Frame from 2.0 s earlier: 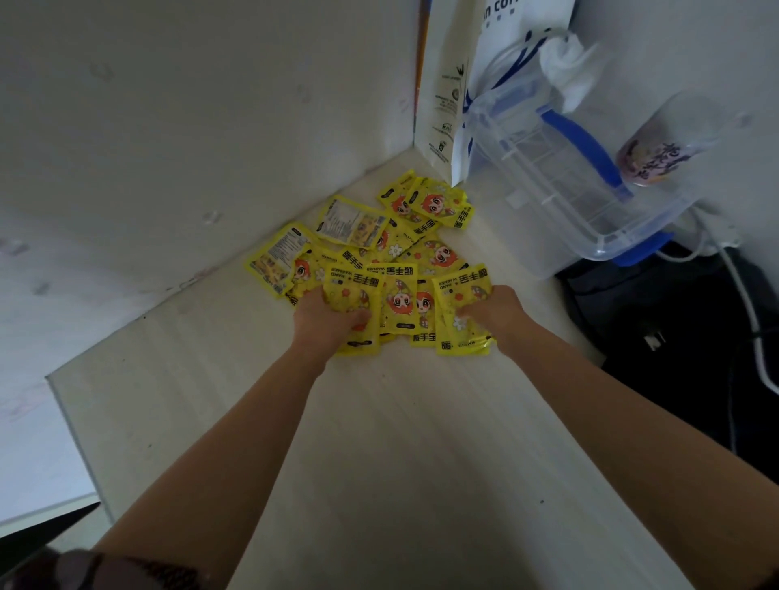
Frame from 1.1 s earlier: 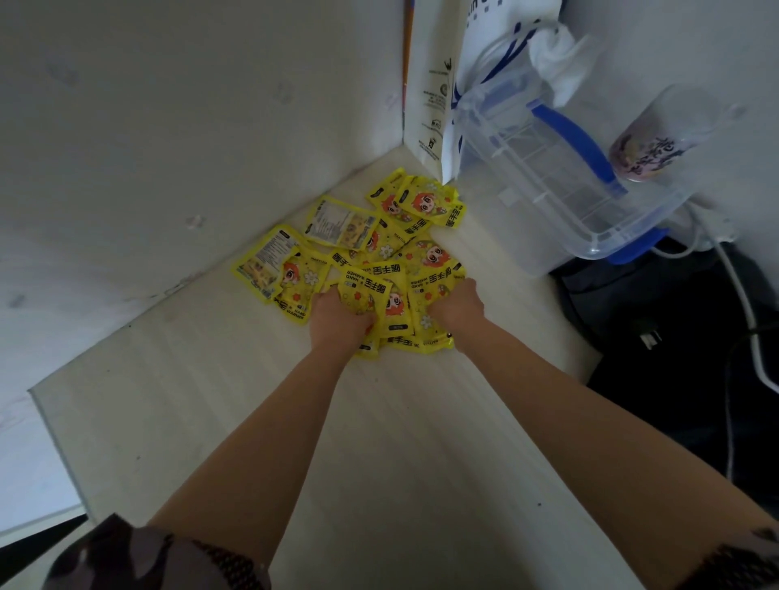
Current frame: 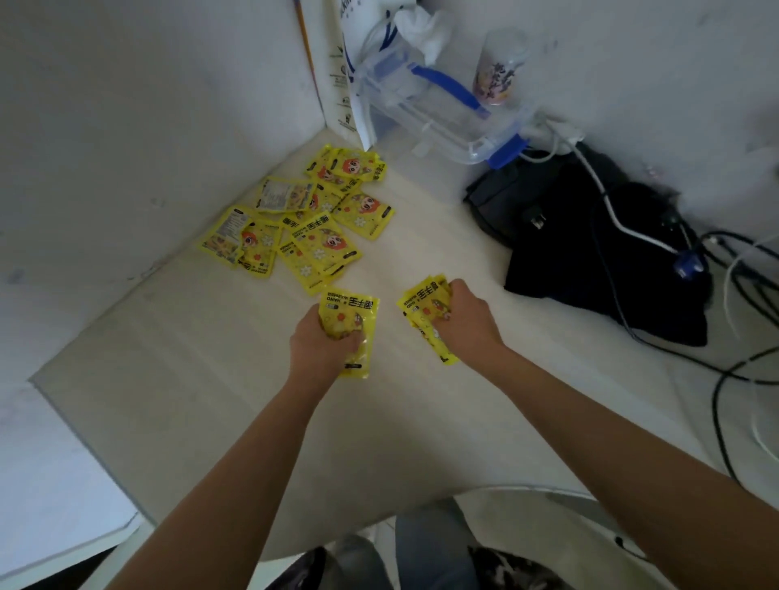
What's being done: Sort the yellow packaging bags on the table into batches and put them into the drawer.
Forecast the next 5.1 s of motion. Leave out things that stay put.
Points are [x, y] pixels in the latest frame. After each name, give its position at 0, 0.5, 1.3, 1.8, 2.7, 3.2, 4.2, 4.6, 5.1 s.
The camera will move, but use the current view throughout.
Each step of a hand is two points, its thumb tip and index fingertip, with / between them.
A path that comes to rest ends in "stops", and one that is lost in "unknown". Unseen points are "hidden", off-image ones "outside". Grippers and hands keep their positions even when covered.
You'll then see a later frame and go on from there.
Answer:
bunch of yellow snack packets: [348, 332] [397, 431] outside outside outside outside outside stops
bunch of yellow snack packets: [430, 316] [474, 482] outside outside outside outside outside stops
left hand: [365, 336]/[345, 318] [404, 449]/[394, 416] outside outside outside outside outside outside outside
right hand: [438, 312]/[448, 305] [487, 484]/[498, 477] outside outside outside outside outside outside outside

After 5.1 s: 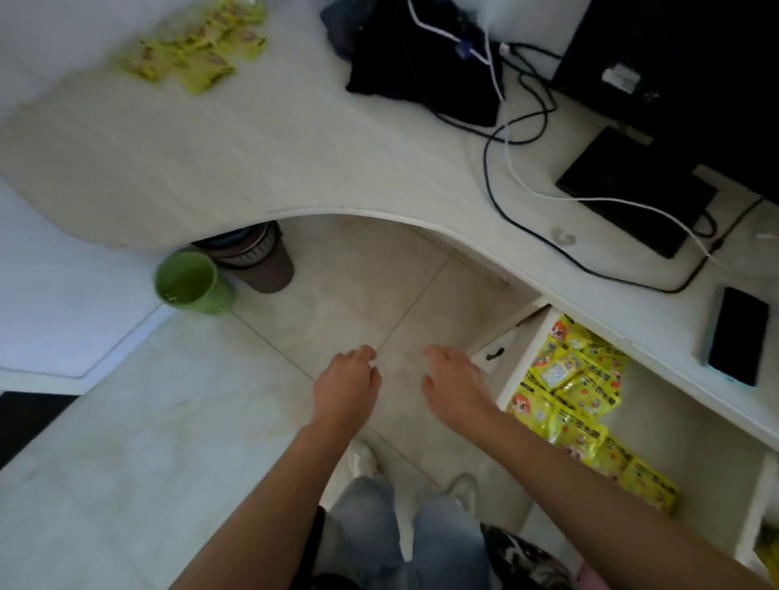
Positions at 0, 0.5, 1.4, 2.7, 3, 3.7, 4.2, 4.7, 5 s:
bunch of yellow snack packets: [151, 61] [151, 61] [151, 61] [146, 62] [146, 79] [147, 66] [148, 69] [147, 74] [151, 60]
left hand: [373, 362]/[375, 350] [237, 274]/[236, 266] [153, 120]/[151, 95] [161, 74]/[140, 55] [151, 79]/[135, 73] [148, 53]/[129, 55] [146, 63]/[131, 55] [142, 72]/[129, 52] [144, 56]/[129, 34]
right hand: [428, 370]/[426, 350] [303, 256]/[301, 243] [202, 81]/[196, 67] [200, 69]/[223, 52] [213, 72]/[232, 53] [187, 67]/[200, 54] [195, 82]/[211, 60] [204, 82]/[216, 65] [218, 65]/[224, 48]

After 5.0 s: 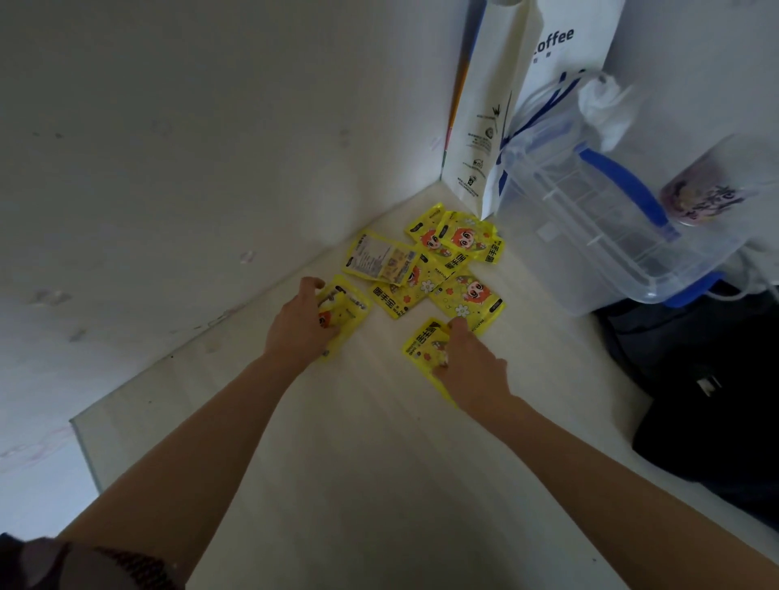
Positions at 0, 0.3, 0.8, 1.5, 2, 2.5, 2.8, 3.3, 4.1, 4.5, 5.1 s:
bunch of yellow snack packets: [338, 314] [372, 273] [387, 276] [365, 317] [368, 383] [404, 466] [425, 586] outside outside outside outside
bunch of yellow snack packets: [433, 354] [464, 311] [464, 303] [464, 313] [485, 366] [501, 462] [514, 585] outside outside outside outside
left hand: [335, 326]/[322, 286] [370, 284]/[365, 260] [389, 289]/[392, 248] [368, 325]/[358, 298] [377, 384]/[352, 361] [416, 461]/[391, 452] outside/[419, 566] outside outside outside outside
right hand: [440, 362]/[452, 334] [462, 320]/[480, 297] [455, 298]/[479, 277] [478, 324]/[486, 304] [487, 379]/[504, 350] [506, 479]/[536, 465] outside/[554, 589] outside outside outside outside

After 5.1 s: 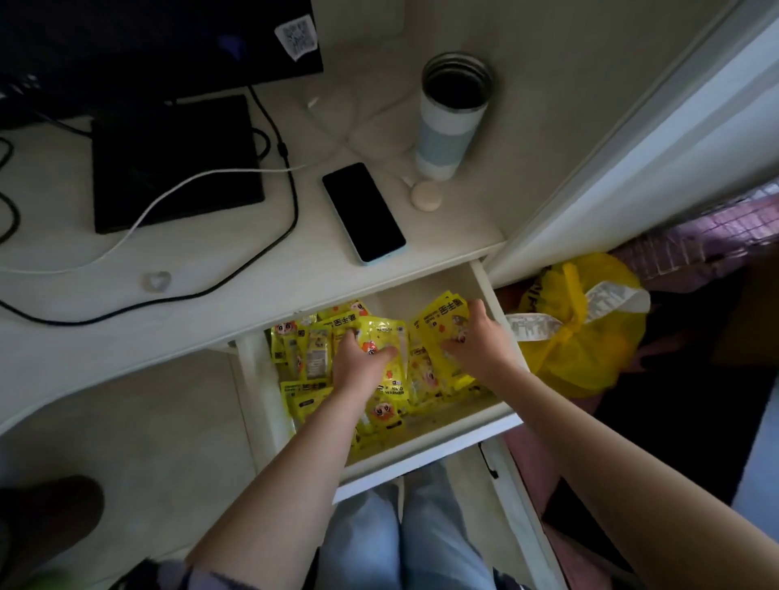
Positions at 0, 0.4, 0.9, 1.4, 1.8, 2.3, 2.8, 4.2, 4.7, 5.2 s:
bunch of yellow snack packets: [383, 353] [404, 331] [406, 320] stops
bunch of yellow snack packets: [447, 337] [442, 313] stops
left hand: [397, 342]/[349, 324] [417, 319]/[381, 311] [407, 324]/[389, 311] [396, 354]/[380, 334] [317, 446]/[309, 428] outside outside outside outside outside
right hand: [448, 341]/[466, 312] [439, 318]/[458, 300] [451, 326]/[457, 302] [447, 333]/[448, 309] [384, 398]/[367, 368] [197, 561]/[186, 522] outside outside outside outside

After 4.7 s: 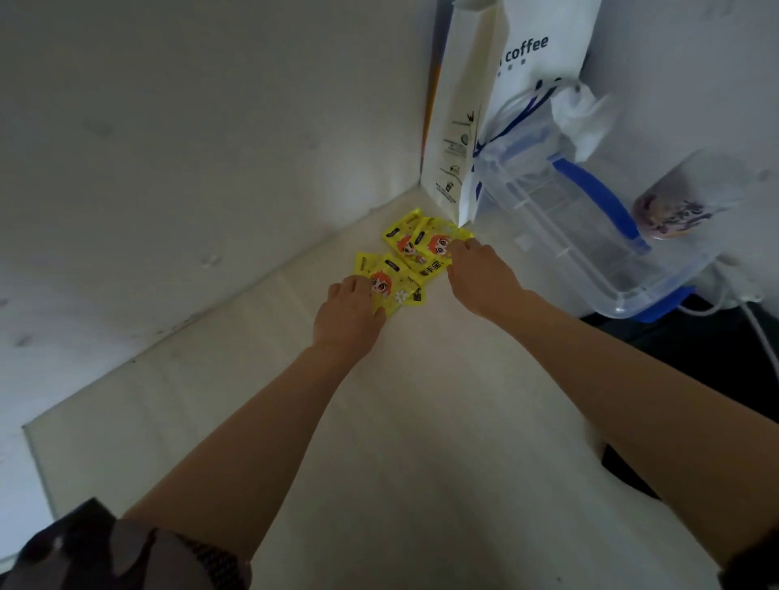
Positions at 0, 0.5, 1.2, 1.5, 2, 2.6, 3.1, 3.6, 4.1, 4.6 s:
bunch of yellow snack packets: [387, 282] [394, 282] [375, 306] [399, 285] [402, 289] [374, 321] [382, 394] [421, 587] outside outside
bunch of yellow snack packets: [427, 243] [419, 243] [435, 266] [439, 247] [412, 245] [422, 263] [458, 371] outside outside outside
left hand: [379, 308]/[366, 285] [400, 298]/[377, 269] [377, 333]/[363, 301] [400, 293]/[381, 286] [402, 313]/[388, 275] [386, 326]/[363, 306] [400, 403]/[372, 374] outside/[430, 575] outside outside
right hand: [461, 267]/[456, 248] [455, 257]/[445, 238] [453, 292]/[469, 284] [436, 243]/[451, 248] [407, 243]/[425, 228] [417, 257]/[443, 246] [458, 378]/[477, 336] outside outside outside

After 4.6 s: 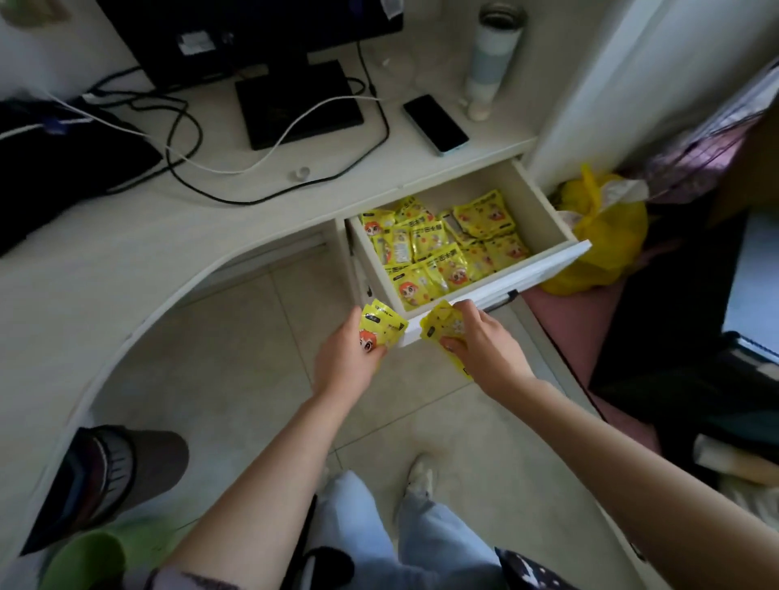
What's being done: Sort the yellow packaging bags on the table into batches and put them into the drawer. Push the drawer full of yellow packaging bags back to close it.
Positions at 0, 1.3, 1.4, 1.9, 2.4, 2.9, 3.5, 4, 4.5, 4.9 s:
bunch of yellow snack packets: [380, 328] [465, 254] [467, 256] [475, 260] [471, 260] [471, 260] [471, 260] [471, 260] hidden hidden
bunch of yellow snack packets: [447, 331] [503, 235] [501, 237] [505, 244] [502, 240] [502, 240] [502, 240] [502, 240] hidden hidden
white drawer with black handle: [460, 246] [460, 246] [460, 246] [460, 246] [460, 246] [460, 246] [460, 246] [460, 246] [442, 195] [443, 195]
left hand: [390, 343]/[367, 319] [481, 223]/[440, 220] [483, 226]/[445, 223] [473, 243]/[455, 223] [502, 262]/[485, 256] [472, 321]/[471, 287] [464, 292]/[466, 281] [429, 262]/[436, 240] [414, 193]/[430, 180] [398, 195]/[414, 170]
right hand: [443, 336]/[457, 312] [507, 214]/[511, 203] [505, 216]/[509, 206] [522, 221]/[517, 212] [529, 256]/[518, 247] [568, 278]/[526, 268] [553, 283]/[520, 260] [523, 230]/[495, 216] [498, 186]/[470, 170] [496, 173]/[467, 157]

